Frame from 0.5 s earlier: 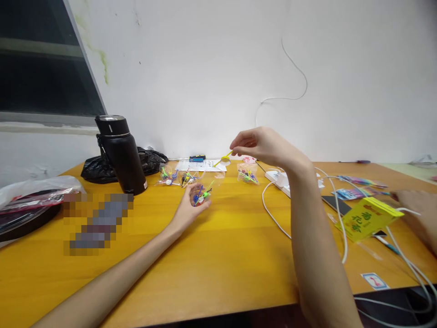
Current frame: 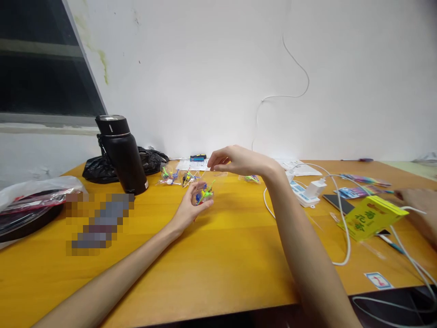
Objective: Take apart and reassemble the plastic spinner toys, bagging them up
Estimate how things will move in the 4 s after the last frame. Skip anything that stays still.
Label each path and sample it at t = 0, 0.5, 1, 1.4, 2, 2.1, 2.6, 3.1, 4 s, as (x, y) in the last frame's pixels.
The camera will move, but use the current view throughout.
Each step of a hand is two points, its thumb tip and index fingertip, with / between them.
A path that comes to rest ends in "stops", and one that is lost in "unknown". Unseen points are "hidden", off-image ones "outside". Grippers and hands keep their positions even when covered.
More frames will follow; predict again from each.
clear bag of spinner toys: (201, 193) (202, 191) (209, 213) (204, 221) (204, 219) (205, 218) (205, 218) (205, 218) (210, 205)
left hand: (213, 200)/(207, 184) (207, 192)/(198, 178) (211, 199)/(212, 185) (209, 195)/(206, 188) (209, 194)/(203, 187) (209, 194)/(204, 187) (207, 189)/(203, 186) (207, 191)/(203, 185) (211, 200)/(212, 186)
right hand: (218, 170)/(210, 171) (206, 171)/(204, 174) (214, 190)/(211, 191) (213, 190)/(217, 182) (217, 185)/(217, 194) (214, 189)/(218, 194) (214, 193)/(215, 192) (214, 193)/(214, 194) (222, 186)/(222, 187)

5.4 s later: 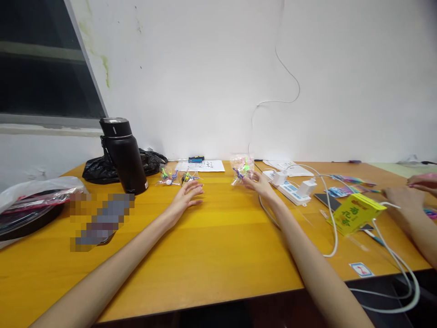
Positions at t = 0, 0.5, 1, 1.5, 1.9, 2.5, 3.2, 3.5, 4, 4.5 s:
clear bag of spinner toys: (242, 170) (253, 175) (249, 175) (253, 176) stops
clear plastic bag: (188, 177) (188, 177) (188, 177) (188, 177) (190, 178) (217, 190) (211, 199) (209, 189) (207, 188) (209, 191)
left hand: (202, 187)/(200, 182) (202, 188)/(202, 185) (203, 191)/(204, 189) (193, 197)/(196, 186) (191, 197)/(190, 184) (200, 194)/(200, 199) (212, 218)/(210, 188) (206, 201)/(203, 178) (201, 188)/(198, 174) (202, 196)/(203, 181)
right hand: (242, 177)/(245, 172) (257, 179)/(264, 171) (253, 177)/(253, 169) (224, 196)/(218, 196) (224, 197)/(217, 197) (233, 182)/(229, 181) (223, 186)/(223, 192) (225, 182)/(221, 184) (227, 180)/(217, 180) (220, 193)/(212, 188)

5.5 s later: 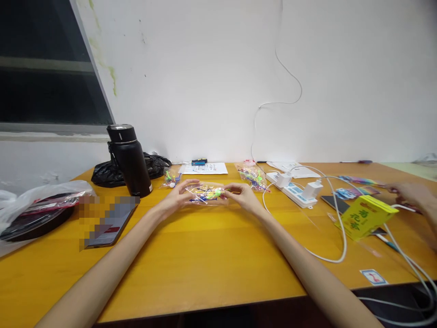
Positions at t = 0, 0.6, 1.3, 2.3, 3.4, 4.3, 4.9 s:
clear plastic bag: (206, 194) (188, 186) (183, 184) (209, 197) (210, 197) (187, 177) (208, 191)
yellow plastic spinner: hidden (219, 200) (212, 207) stops
blue plastic spinner: hidden (197, 194) (194, 188) (213, 207) (218, 208) (226, 221) (226, 221)
left hand: (197, 196)/(200, 181) (181, 180)/(185, 175) (173, 175)/(176, 169) (197, 192)/(203, 180) (199, 193)/(204, 178) (175, 178)/(177, 166) (198, 187)/(199, 173)
right hand: (223, 192)/(221, 192) (231, 196)/(226, 196) (224, 201)/(222, 199) (215, 200)/(209, 198) (215, 203)/(215, 208) (233, 199)/(235, 206) (223, 190)/(219, 188)

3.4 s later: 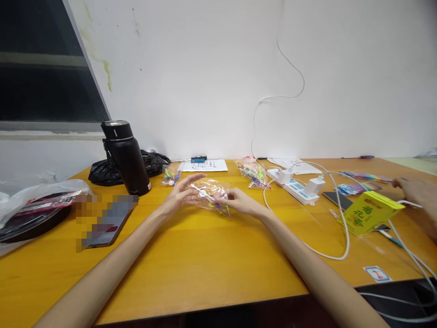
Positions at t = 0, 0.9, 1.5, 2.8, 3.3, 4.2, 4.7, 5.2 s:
clear plastic bag: (210, 195) (185, 175) (207, 189) (213, 184) (215, 185) (208, 182) (208, 182) (203, 186)
blue plastic spinner: (218, 206) (226, 219) stops
left hand: (197, 191)/(203, 175) (173, 176)/(175, 163) (196, 185)/(198, 170) (196, 193)/(197, 172) (194, 201)/(198, 172) (192, 192)/(193, 170) (193, 192)/(194, 170) (193, 187)/(190, 166)
right hand: (215, 200)/(214, 206) (233, 197)/(235, 204) (223, 187)/(218, 186) (225, 191)/(222, 185) (227, 189)/(223, 182) (230, 185)/(228, 175) (231, 186)/(234, 175) (228, 182)/(236, 177)

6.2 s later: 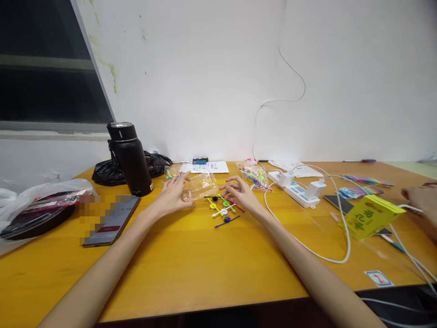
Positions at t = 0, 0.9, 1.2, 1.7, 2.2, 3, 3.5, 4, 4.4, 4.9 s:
clear plastic bag: (199, 186) (187, 191) (182, 192) (181, 193) (168, 197) stops
green spinner stick: (227, 205) (224, 197) (223, 195) (226, 188) (219, 191) (212, 195) (218, 191) (216, 191) (210, 189) (210, 197)
green spinner disc: (226, 203) hidden hidden hidden hidden hidden (217, 194) (215, 195) (210, 193) (210, 200)
left hand: (193, 201)/(192, 171) (187, 201)/(191, 184) (183, 200)/(189, 186) (186, 202)/(191, 184) (208, 207)/(214, 194) (213, 212)/(217, 215) (216, 203)/(218, 191) (215, 200)/(216, 193) (212, 194)/(213, 196) (214, 200)/(213, 204)
right hand: (226, 186)/(229, 183) (224, 200)/(226, 202) (224, 199)/(225, 202) (226, 190)/(227, 195) (221, 192)/(222, 196) (213, 197)/(216, 202) (217, 189)/(214, 189) (216, 192)/(211, 193) (215, 195)/(207, 190) (214, 200)/(208, 199)

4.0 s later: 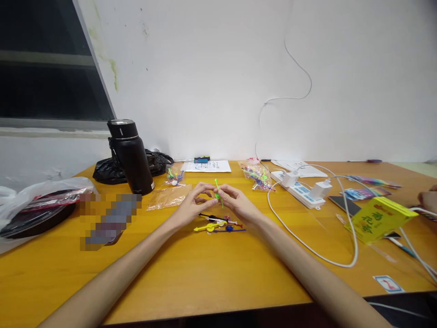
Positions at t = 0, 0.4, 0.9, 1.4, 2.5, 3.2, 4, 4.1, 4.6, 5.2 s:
green spinner stick: (218, 191) (213, 189) (212, 197) (213, 210) (220, 185) (219, 192) stops
green spinner disc: (217, 196) (213, 194) (212, 201) (212, 204) (208, 195) (210, 190) (230, 187) (243, 192) (246, 193) (251, 195)
black plastic spinner: (212, 219) (212, 219) (212, 219) (212, 219) (212, 219) (212, 219) (212, 219) (212, 219) (214, 217) (210, 203)
left hand: (218, 200)/(219, 193) (215, 195)/(215, 196) (216, 201)/(215, 205) (217, 202)/(219, 205) (209, 193)/(206, 201) (210, 188)/(212, 192) (210, 194)/(212, 196) (211, 197)/(213, 198) (214, 214)/(219, 213) (209, 193)/(210, 192)
right hand: (219, 192)/(214, 194) (218, 196)/(210, 190) (216, 201)/(211, 200) (216, 201)/(211, 204) (225, 188)/(225, 188) (223, 192)/(221, 187) (230, 189)/(234, 188) (241, 191)/(246, 191) (230, 193)/(230, 197) (215, 200)/(212, 203)

